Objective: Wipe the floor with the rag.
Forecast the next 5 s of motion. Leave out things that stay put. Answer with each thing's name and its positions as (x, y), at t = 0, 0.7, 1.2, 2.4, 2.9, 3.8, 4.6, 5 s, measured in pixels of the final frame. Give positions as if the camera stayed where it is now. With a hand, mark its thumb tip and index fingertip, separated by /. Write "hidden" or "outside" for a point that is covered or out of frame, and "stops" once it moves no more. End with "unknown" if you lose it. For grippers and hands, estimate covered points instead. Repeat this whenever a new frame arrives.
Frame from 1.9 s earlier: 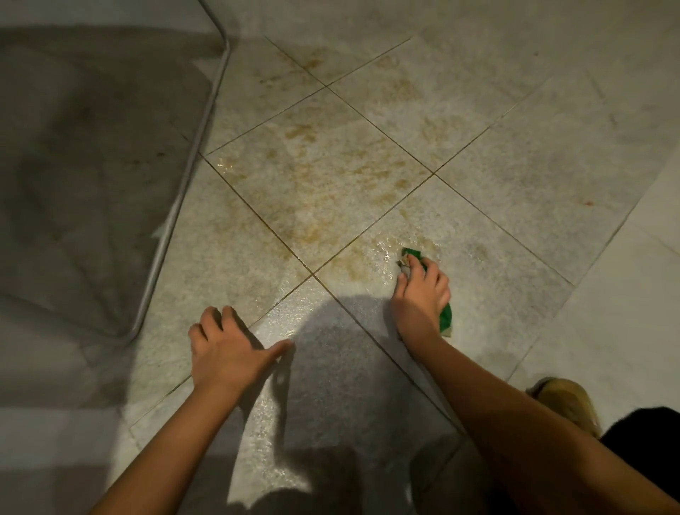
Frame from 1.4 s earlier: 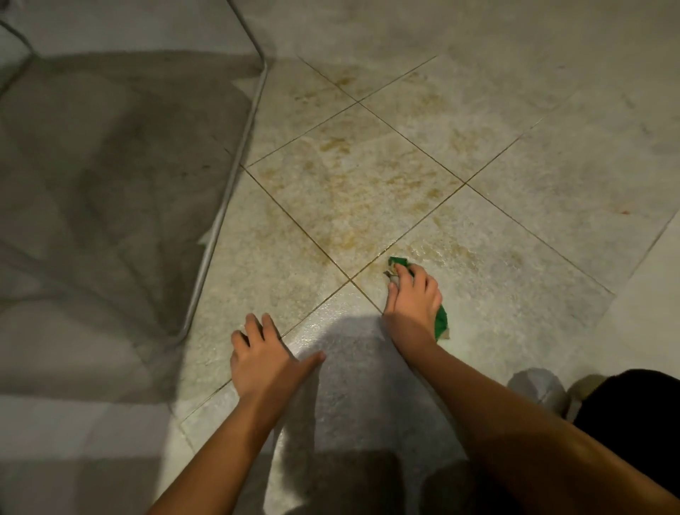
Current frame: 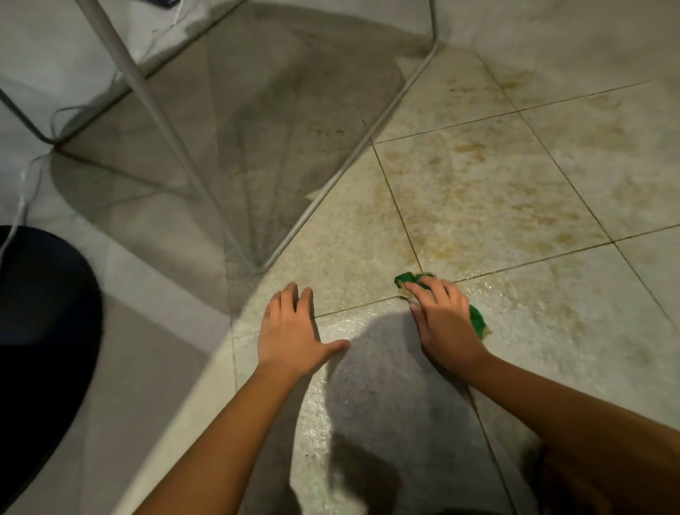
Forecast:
green rag: (442, 303) (414, 277) (379, 252) (354, 240) (391, 261) (407, 256) (436, 266) (419, 287)
left hand: (351, 337)/(306, 279) (339, 323)/(302, 280) (343, 308)/(294, 259) (343, 306)/(293, 256) (343, 308)/(295, 262) (370, 308)/(327, 253) stops
right hand: (415, 302)/(411, 286) (390, 277)/(384, 265) (354, 248)/(347, 232) (327, 237)/(319, 228) (366, 259)/(364, 249) (383, 251)/(380, 238) (412, 260)/(410, 250) (394, 289)/(389, 265)

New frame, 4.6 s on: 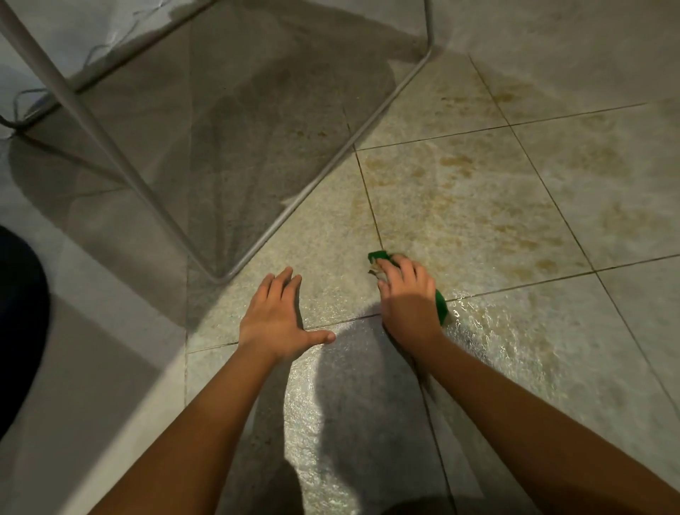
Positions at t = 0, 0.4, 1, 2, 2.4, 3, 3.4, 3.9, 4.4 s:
green rag: (410, 287) (392, 307) (412, 307) (471, 323) (444, 332) (474, 353) (514, 372) (534, 357) (559, 391)
left hand: (337, 328)/(295, 265) (339, 328)/(297, 265) (377, 349)/(334, 274) (392, 344)/(347, 276) (398, 368)/(353, 285) (428, 373)/(399, 299) (432, 375)/(402, 298) (446, 356)/(408, 290) (458, 366)/(410, 290)
right hand: (385, 279)/(385, 266) (366, 307)/(362, 281) (387, 305)/(384, 282) (445, 320)/(445, 298) (414, 342)/(416, 312) (446, 346)/(443, 323) (485, 353)/(489, 335) (509, 336)/(514, 318) (535, 365)/(538, 349)

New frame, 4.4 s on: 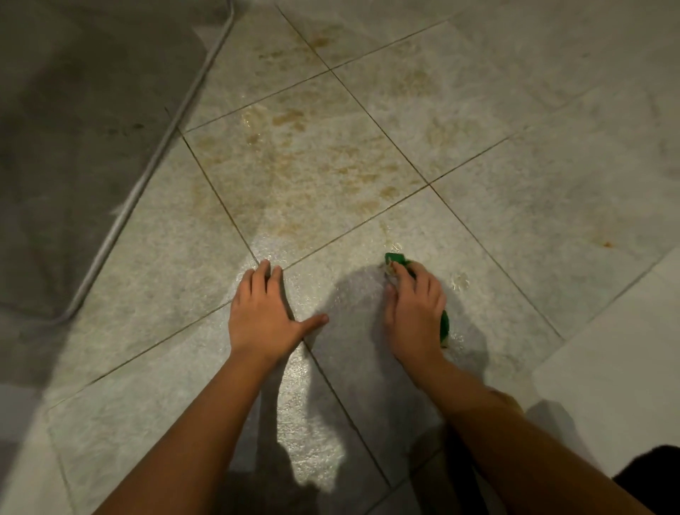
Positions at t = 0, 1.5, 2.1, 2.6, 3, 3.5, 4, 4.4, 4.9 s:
green rag: (419, 297) (445, 291) (395, 265) (344, 260) (298, 249) (270, 253) (252, 251) (245, 228) (220, 209)
left hand: (330, 310)/(273, 257) (318, 305)/(267, 257) (251, 291)/(202, 254) (256, 290)/(203, 251) (208, 278)/(178, 251) (202, 298)/(145, 256) (202, 300)/(144, 255) (201, 299)/(144, 256) (190, 285)/(147, 253)
right hand: (393, 283)/(398, 268) (425, 268)/(438, 251) (372, 246)/(382, 231) (317, 251)/(324, 233) (269, 245)/(271, 232) (238, 252)/(238, 239) (228, 262)/(214, 240) (217, 230)/(215, 214) (191, 214)/(196, 208)

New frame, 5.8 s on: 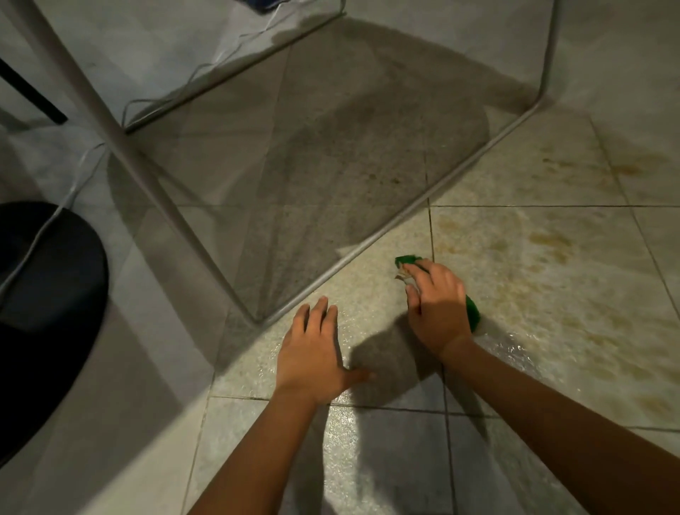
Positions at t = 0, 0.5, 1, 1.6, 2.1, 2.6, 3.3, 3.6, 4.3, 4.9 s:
green rag: (438, 291) (437, 293) (462, 308) (498, 339) (490, 364) (521, 403) (556, 418) (604, 415) (642, 476) (657, 483)
left hand: (374, 364)/(331, 292) (380, 367)/(333, 294) (380, 367)/(337, 296) (439, 402)/(392, 315) (442, 405)/(394, 316) (442, 406)/(395, 317) (503, 436)/(462, 336) (504, 440)/(463, 336) stops
right hand: (412, 282)/(411, 269) (412, 283)/(407, 269) (436, 298)/(431, 284) (469, 336)/(461, 312) (463, 359)/(450, 333) (486, 392)/(477, 363) (519, 404)/(510, 374) (567, 398)/(563, 371) (598, 460)/(594, 423) (620, 456)/(610, 421)

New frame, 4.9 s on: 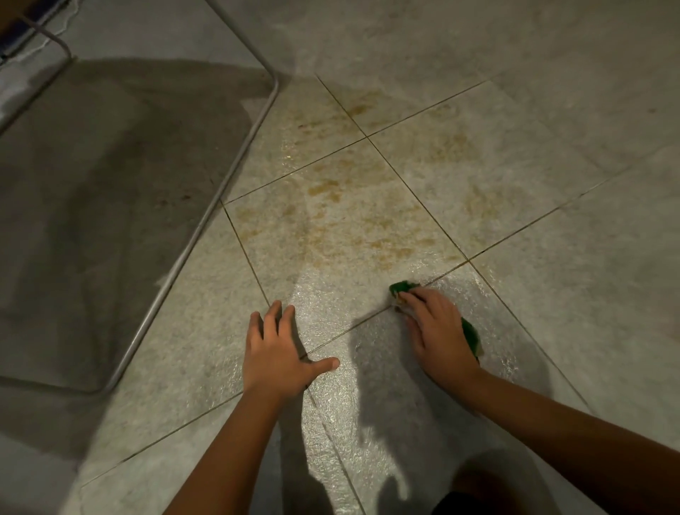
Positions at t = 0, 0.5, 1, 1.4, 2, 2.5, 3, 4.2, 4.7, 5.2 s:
green rag: (436, 319) (450, 301) (499, 290) (482, 296) (441, 281) (401, 276) (363, 276) (317, 264) (308, 269) (301, 251)
left hand: (340, 357)/(286, 297) (352, 325)/(292, 277) (363, 312)/(302, 270) (363, 313)/(301, 270) (347, 302)/(296, 267) (314, 311)/(259, 272) (313, 311)/(259, 272) (263, 314)/(210, 276) (266, 314)/(210, 277) (259, 313)/(208, 275)
right hand: (409, 315)/(403, 296) (419, 291)/(417, 273) (472, 274)/(478, 259) (453, 291)/(450, 273) (414, 281)/(408, 264) (372, 274)/(366, 262) (336, 284)/(326, 269) (289, 270)/(282, 261) (282, 280)/(270, 264) (279, 260)/(268, 246)

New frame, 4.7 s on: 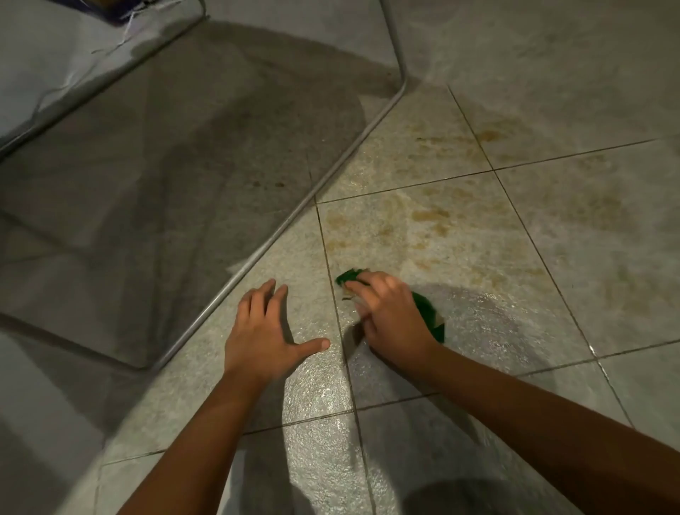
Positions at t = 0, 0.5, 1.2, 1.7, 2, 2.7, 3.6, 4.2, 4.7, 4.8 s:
green rag: (392, 304) (390, 281) (378, 258) (351, 240) (373, 249) (353, 251) (399, 245) (422, 263) (439, 284) (453, 273)
left hand: (337, 345)/(284, 279) (329, 340)/(284, 276) (326, 321)/(287, 272) (341, 306)/(299, 248) (342, 305)/(299, 248) (341, 305)/(300, 247) (341, 309)/(301, 249) (344, 309)/(309, 253) (403, 338)/(362, 264) (403, 338)/(363, 264)
right hand: (360, 307)/(351, 284) (362, 283)/(354, 263) (351, 255)/(347, 244) (325, 242)/(317, 224) (349, 249)/(342, 233) (327, 251)/(320, 238) (370, 237)/(368, 222) (395, 256)/(392, 239) (409, 278)/(402, 260) (426, 266)/(422, 248)

